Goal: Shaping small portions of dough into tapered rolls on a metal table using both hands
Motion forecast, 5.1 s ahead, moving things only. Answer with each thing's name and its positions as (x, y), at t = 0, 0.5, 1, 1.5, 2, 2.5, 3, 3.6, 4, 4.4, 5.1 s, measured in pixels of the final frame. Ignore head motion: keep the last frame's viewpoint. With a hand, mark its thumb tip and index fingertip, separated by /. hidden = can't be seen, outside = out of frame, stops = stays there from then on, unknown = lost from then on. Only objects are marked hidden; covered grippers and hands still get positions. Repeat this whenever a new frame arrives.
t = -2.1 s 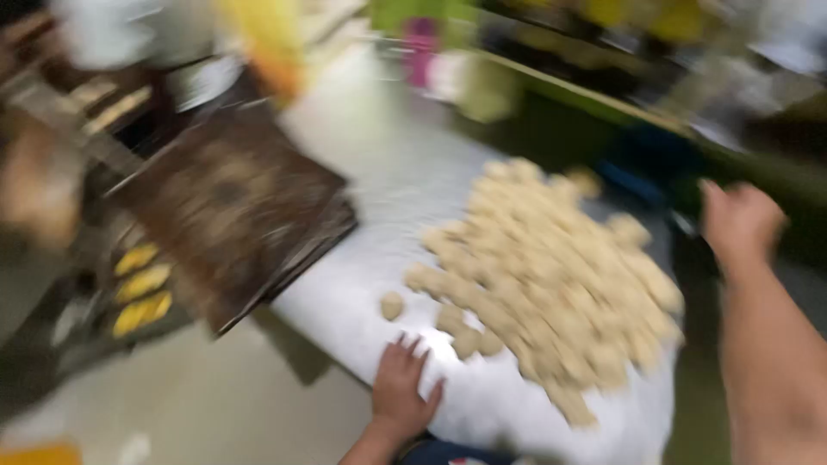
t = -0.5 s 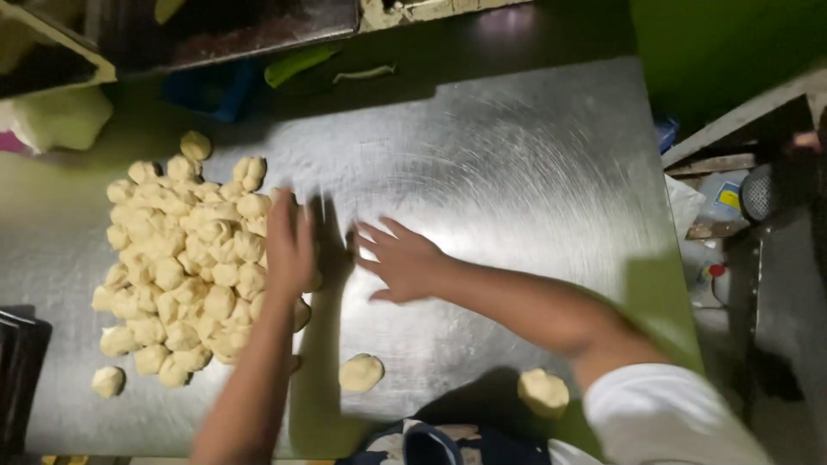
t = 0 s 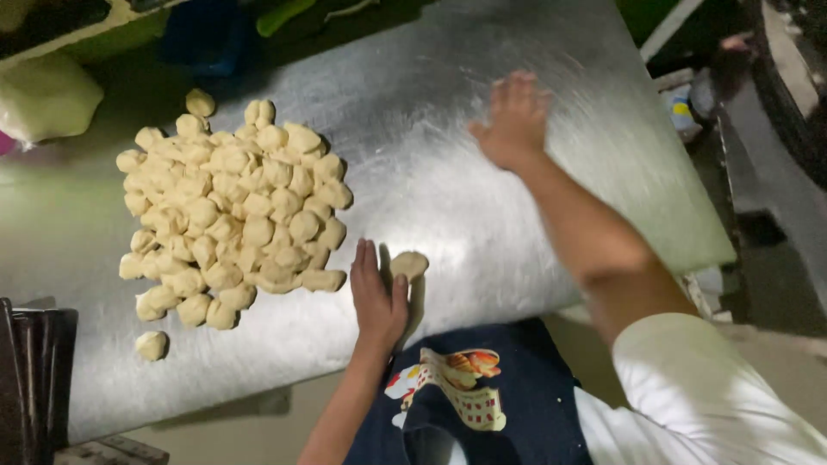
left hand: (400, 277)/(369, 244) (414, 286)/(392, 256) (405, 274)/(390, 252) (422, 282)/(393, 253) (409, 283)/(390, 258) (396, 275)/(387, 266) (395, 279)/(384, 270) (418, 284)/(391, 257) (395, 283)/(378, 264) (398, 283)/(377, 266) (405, 277)/(373, 257)
right hand: (469, 123)/(499, 80) (451, 279)/(464, 235) (625, 178)/(640, 147) (481, 18)/outside (363, 133)/(367, 88) (449, 278)/(463, 232) (613, 305)/(619, 265) (559, 88)/(580, 39) (586, 64)/(620, 32) (660, 185)/(718, 170) (544, 254)/(557, 216)

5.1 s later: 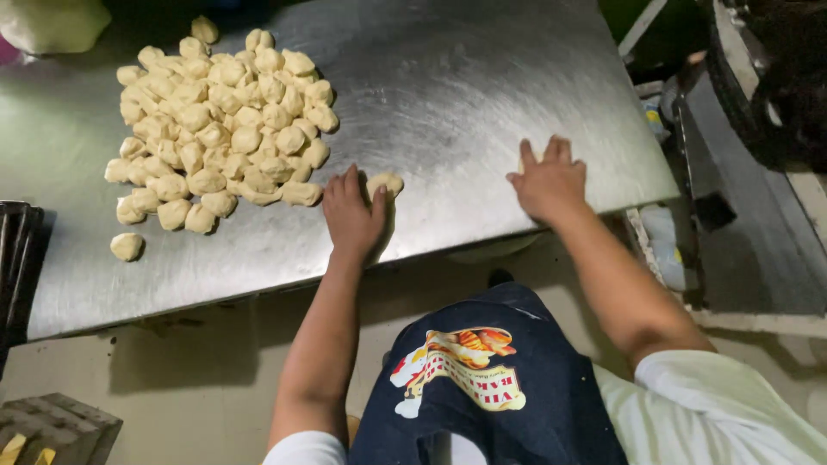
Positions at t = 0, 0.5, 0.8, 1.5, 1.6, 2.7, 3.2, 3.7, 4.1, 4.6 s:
pale dough piece: (384, 186) (367, 192) hidden hidden hidden (396, 194) (404, 194) (412, 195) (407, 171) (409, 171)
pale dough piece: (543, 158) (470, 175) (466, 183) (458, 200) (456, 203) (486, 191) (462, 160) (479, 207) (452, 157) (438, 154)
left hand: (383, 189)/(354, 168) (373, 207)/(361, 188) (409, 161)/(389, 127) (405, 195)/(383, 158) (397, 244)/(389, 202) (401, 205)/(386, 160) (418, 166)/(396, 144) (419, 193)/(415, 167) (403, 130)/(379, 104) (389, 147)/(382, 142)
right hand: (512, 178)/(526, 146) (465, 187)/(458, 177) (423, 142)/(425, 115) (434, 156)/(447, 132) (450, 216)/(452, 183) (471, 199)/(496, 172) (442, 164)/(452, 123) (458, 225)/(448, 187) (448, 109)/(464, 88) (437, 152)/(444, 134)

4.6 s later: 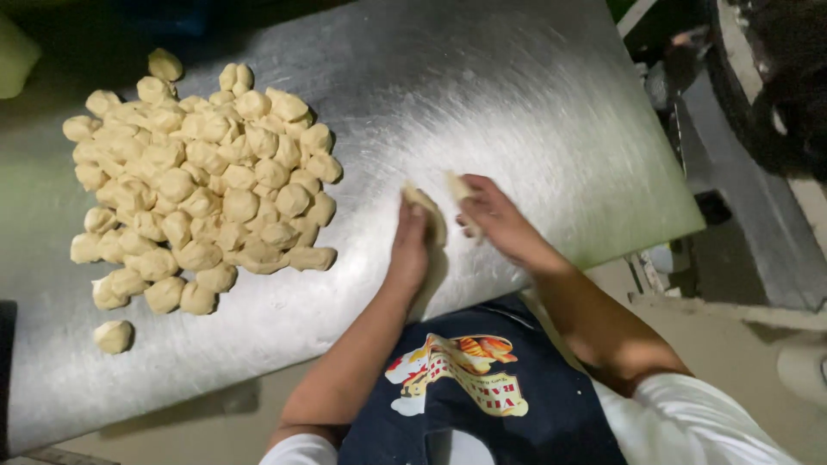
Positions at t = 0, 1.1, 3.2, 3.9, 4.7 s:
pale dough piece: (425, 212) (483, 18) stops
pale dough piece: (463, 203) (479, 33) stops
pale dough piece: (264, 260) (291, 252) hidden (401, 219) (427, 269)
pale dough piece: (287, 106) (280, 105) hidden (480, 174) (533, 240)
left hand: (414, 207)/(401, 191) (344, 264)/(318, 245) (445, 258)/(412, 250) (387, 163)/(365, 134) (435, 265)/(414, 247)
right hand: (464, 203)/(466, 179) (290, 120)/(275, 109) (481, 196)/(500, 161) (444, 120)/(458, 71) (536, 223)/(551, 222)

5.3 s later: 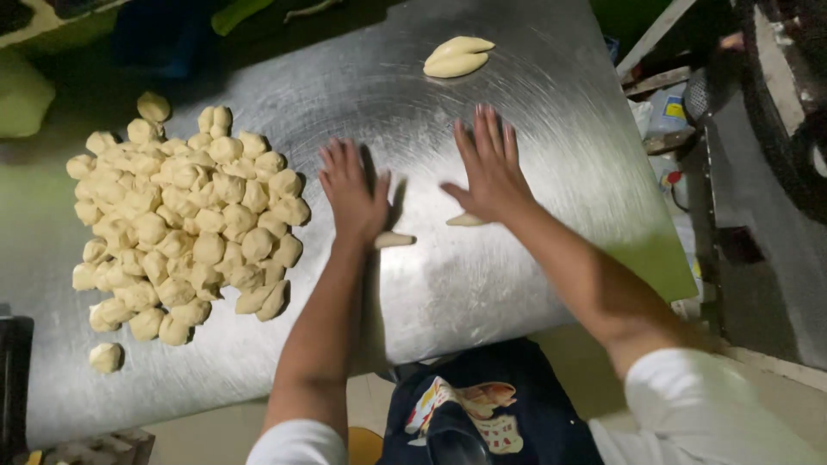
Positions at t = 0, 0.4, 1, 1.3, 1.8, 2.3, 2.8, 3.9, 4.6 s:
pale dough piece: (389, 240) (399, 284) (442, 241) (457, 113) (463, 87) stops
pale dough piece: (470, 220) (478, 253) (436, 256) (464, 130) (470, 102) stops
pale dough piece: (252, 300) (252, 300) (252, 300) (256, 298) (263, 296) (269, 366) hidden hidden hidden
pale dough piece: (274, 301) (274, 301) (274, 301) (274, 301) (274, 301) (309, 343) (428, 319) hidden hidden
left hand: (390, 173)/(349, 137) (423, 288)/(393, 242) (407, 315)/(396, 260) (303, 290)/(276, 275) (269, 298)/(251, 288) (292, 369)/(263, 332) (419, 318)/(409, 295) (401, 258)/(381, 206) (368, 341)/(367, 309)
right hand: (441, 187)/(457, 122) (467, 242)/(474, 199) (431, 280)/(429, 236) (464, 148)/(452, 102) (325, 285)/(302, 261) (325, 333)/(311, 304) (413, 318)/(410, 295) (438, 242)/(464, 207) (458, 315)/(468, 268)

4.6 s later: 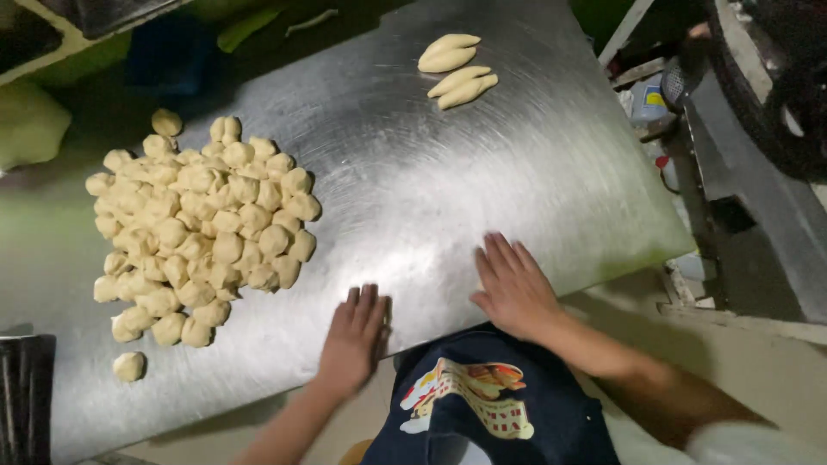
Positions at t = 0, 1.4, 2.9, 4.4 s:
pale dough piece: hidden (415, 281) (450, 115) (462, 107)
pale dough piece: hidden (483, 267) (457, 127) (469, 122)
left hand: (387, 329)/(385, 297) (425, 281)/(406, 244) (382, 285)/(366, 266) (316, 286)/(341, 279)
right hand: (473, 297)/(478, 250) (461, 281)/(471, 222) (459, 144)/(442, 95) (486, 272)/(491, 264)

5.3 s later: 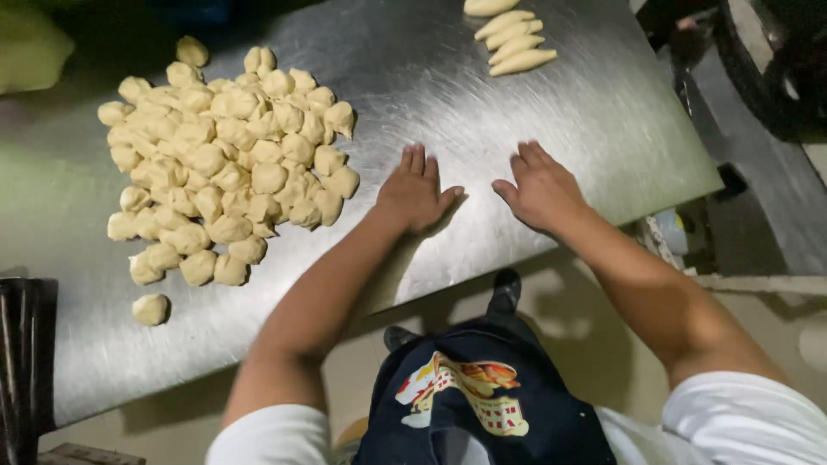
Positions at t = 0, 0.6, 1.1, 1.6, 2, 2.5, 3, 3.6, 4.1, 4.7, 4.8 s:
pale dough piece: (420, 256) (445, 271) (444, 204) (444, 241) (468, 235) (441, 175) (449, 215) (414, 16) (429, 9) stops
pale dough piece: hidden hidden (496, 188) (543, 215) (522, 222) (510, 172) (523, 159) (422, 24) (435, 23) stops
pale dough piece: (339, 119) (339, 119) (339, 119) (339, 119) (339, 119) (339, 119) (339, 119) (339, 119) (332, 110) (443, 176) (433, 193)
pale dough piece: hidden hidden hidden hidden hidden hidden hidden hidden (382, 193) (516, 215) (514, 217)
left hand: (465, 190)/(433, 161) (447, 269)/(453, 233) (430, 164)/(403, 138) (461, 243)/(427, 205) (469, 251)/(460, 220) (417, 110)/(384, 90) (461, 216)/(427, 210) (361, 218)/(346, 199) (346, 114)/(329, 101) (436, 173)/(460, 158) (429, 200)/(438, 183)
right hand: (497, 184)/(513, 160) (527, 246)/(516, 223) (466, 166)/(465, 130) (523, 228)/(545, 191) (519, 237)/(513, 212) (467, 130)/(474, 80) (509, 179)/(508, 167) (430, 42)/(428, 10) (381, 202)/(371, 191) (509, 217)/(504, 209) (511, 220)/(505, 215)

